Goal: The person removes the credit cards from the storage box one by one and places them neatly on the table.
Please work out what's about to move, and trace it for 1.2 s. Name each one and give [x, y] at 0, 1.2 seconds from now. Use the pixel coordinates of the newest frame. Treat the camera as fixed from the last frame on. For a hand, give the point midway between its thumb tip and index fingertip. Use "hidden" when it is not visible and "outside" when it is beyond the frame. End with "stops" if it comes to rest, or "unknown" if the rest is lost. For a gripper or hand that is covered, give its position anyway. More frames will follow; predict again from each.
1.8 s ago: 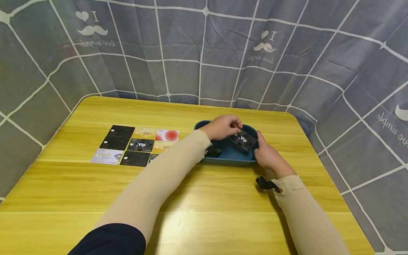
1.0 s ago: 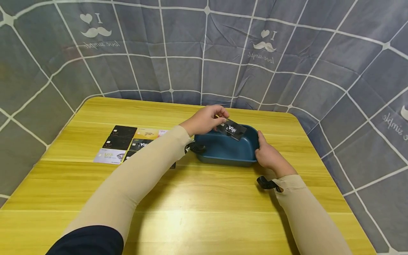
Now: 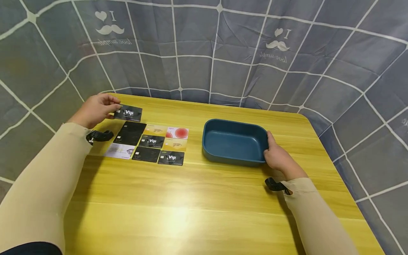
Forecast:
black VIP card: [128, 113] [108, 122]
left hand: [119, 105] [98, 117]

